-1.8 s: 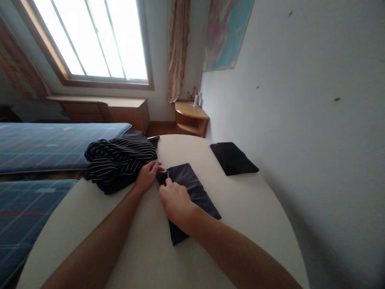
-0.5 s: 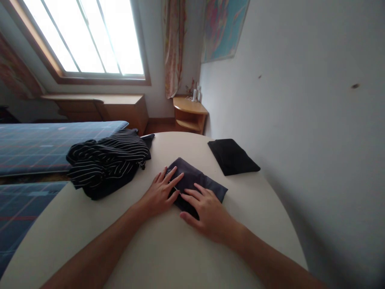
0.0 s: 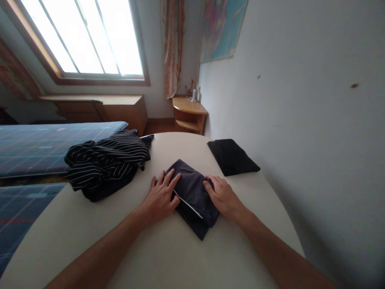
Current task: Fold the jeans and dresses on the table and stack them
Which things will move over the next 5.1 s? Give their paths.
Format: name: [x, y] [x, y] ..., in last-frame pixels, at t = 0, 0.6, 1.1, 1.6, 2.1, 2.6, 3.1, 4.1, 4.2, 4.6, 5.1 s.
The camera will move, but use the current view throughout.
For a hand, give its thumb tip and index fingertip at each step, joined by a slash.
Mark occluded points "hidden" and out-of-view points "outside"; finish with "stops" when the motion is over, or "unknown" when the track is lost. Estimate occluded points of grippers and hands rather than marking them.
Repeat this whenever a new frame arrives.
folded dark navy garment with white piping: [190, 197] [193, 212] [188, 215] [184, 204] [183, 194] [185, 196] [192, 221] [201, 228] [201, 225] [215, 190] [222, 155]
left hand: [175, 194]/[181, 175] [179, 184]/[182, 179] [187, 188]/[193, 177] [178, 185]/[178, 173] [179, 186]/[182, 172] [175, 183]/[175, 170] [181, 204]/[191, 183] [186, 195]/[193, 182] [183, 188]/[189, 175] [177, 182]/[177, 172] [177, 182]/[177, 173]
right hand: [205, 181]/[204, 176] [192, 200]/[190, 181] [186, 214]/[184, 190] [189, 205]/[188, 186] [181, 213]/[184, 188] [184, 206]/[190, 192] [200, 186]/[205, 189] [197, 194]/[198, 198] [200, 191]/[200, 192] [217, 167]/[216, 164] [216, 136]/[216, 133]

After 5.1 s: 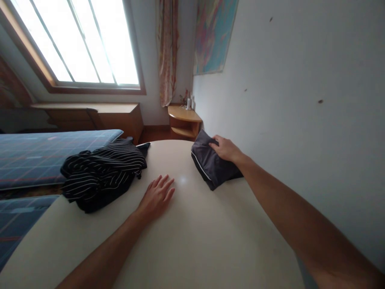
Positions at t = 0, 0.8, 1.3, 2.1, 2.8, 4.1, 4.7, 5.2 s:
folded dark navy garment with white piping: [215, 162] [229, 158] stops
black shirt dress with white stripes: [104, 169] [104, 169] [104, 169] [104, 169] [126, 173] [138, 180] [152, 191] [152, 192]
left hand: [173, 189]/[174, 180] [174, 189]/[175, 180] [173, 189]/[175, 181] [153, 177]/[150, 175] [172, 189]/[181, 182] [164, 208]/[167, 178] [176, 204]/[175, 198] [173, 199]/[169, 171]
right hand: [210, 144]/[210, 141] [230, 147]/[231, 147] [217, 154]/[221, 150] [193, 178]/[192, 172] [183, 191]/[182, 170] [197, 172]/[194, 171] [187, 180]/[183, 172] [193, 171]/[193, 169]

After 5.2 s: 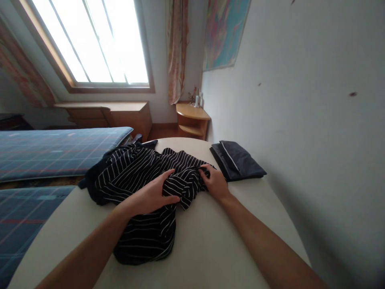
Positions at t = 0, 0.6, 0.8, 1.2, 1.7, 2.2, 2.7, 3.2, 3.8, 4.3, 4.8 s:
black shirt dress with white stripes: [158, 189] [168, 209] [169, 212] [174, 222] [175, 221] [177, 225] [180, 214] [180, 205] [183, 189] [183, 203] [187, 224]
left hand: [178, 196]/[175, 169] [191, 214]/[195, 200] [176, 197]/[177, 172] [183, 234]/[189, 232] [173, 187]/[182, 169] [182, 224]/[192, 207] [168, 225]/[180, 185] [163, 194]/[168, 184] [178, 180]/[177, 175] [175, 214]/[182, 204] [169, 179]/[177, 172]
right hand: [200, 170]/[199, 168] [193, 188]/[191, 174] [195, 203]/[188, 202] [201, 195]/[201, 178] [195, 202]/[190, 199] [200, 219]/[191, 183] [216, 171]/[210, 161] outside/[164, 265] [213, 168]/[213, 168] [204, 182]/[208, 174] [200, 196]/[202, 196]

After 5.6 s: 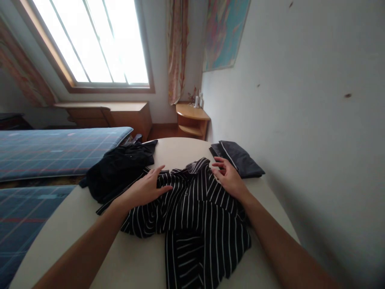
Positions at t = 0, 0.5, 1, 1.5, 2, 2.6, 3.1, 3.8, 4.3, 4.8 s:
black shirt dress with white stripes: [189, 210] [186, 225] [190, 196] [189, 191] [187, 181] [187, 176] stops
left hand: [170, 185]/[165, 166] [163, 200]/[171, 186] [160, 175]/[155, 162] [154, 177]/[154, 176] [158, 184]/[157, 174] [145, 164]/[146, 162] [149, 167]/[146, 159] [152, 168]/[146, 152] [141, 163]/[131, 142] [142, 159]/[123, 140]
right hand: [211, 166]/[214, 158] [208, 201]/[204, 192] [208, 170]/[213, 171] [209, 176]/[212, 178] [208, 170]/[213, 161] [230, 156]/[227, 153] [210, 174]/[211, 162] [228, 164]/[227, 164] [215, 181]/[214, 178] [232, 162]/[230, 159]

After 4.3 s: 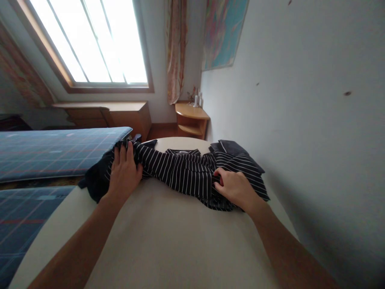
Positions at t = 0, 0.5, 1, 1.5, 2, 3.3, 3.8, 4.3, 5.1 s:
left hand: [140, 163]/[130, 142] [141, 159]/[121, 140] [142, 165]/[130, 150] [140, 161]/[131, 143] [156, 171]/[161, 161] [156, 178]/[151, 173] [152, 168]/[150, 157] [155, 178]/[146, 157] [152, 169]/[129, 145]
right hand: [215, 180]/[214, 177] [231, 161]/[230, 159] [226, 164]/[229, 155] [220, 168]/[220, 160] [201, 197]/[195, 187] [216, 168]/[213, 168] [206, 176]/[210, 171] [215, 185]/[213, 184] [241, 155]/[238, 153]

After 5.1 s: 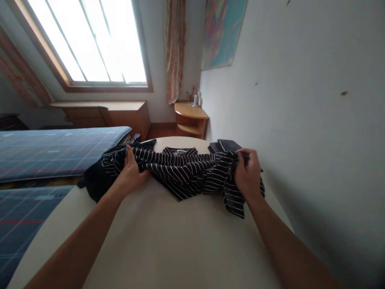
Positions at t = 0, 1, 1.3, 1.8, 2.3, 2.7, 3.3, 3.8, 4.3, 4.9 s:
black shirt dress with white stripes: [183, 172] [183, 173] [183, 174] [184, 173] [184, 175] [184, 175] [183, 178] [184, 197] [183, 198] [182, 203]
left hand: [152, 168]/[128, 144] [176, 203]/[186, 200] [173, 194]/[177, 198] [151, 165]/[152, 164] [164, 189]/[178, 185] [165, 193]/[176, 190] [160, 181]/[165, 186] [177, 211]/[180, 207] [157, 196]/[161, 199] [160, 208]/[166, 204]
right hand: [240, 153]/[237, 152] [207, 182]/[205, 182] [212, 169]/[211, 169] [229, 156]/[228, 155] [211, 172]/[207, 166] [208, 180]/[202, 170] [202, 180]/[203, 180] [178, 259]/[172, 253] [199, 205]/[202, 207] [201, 259]/[197, 246]

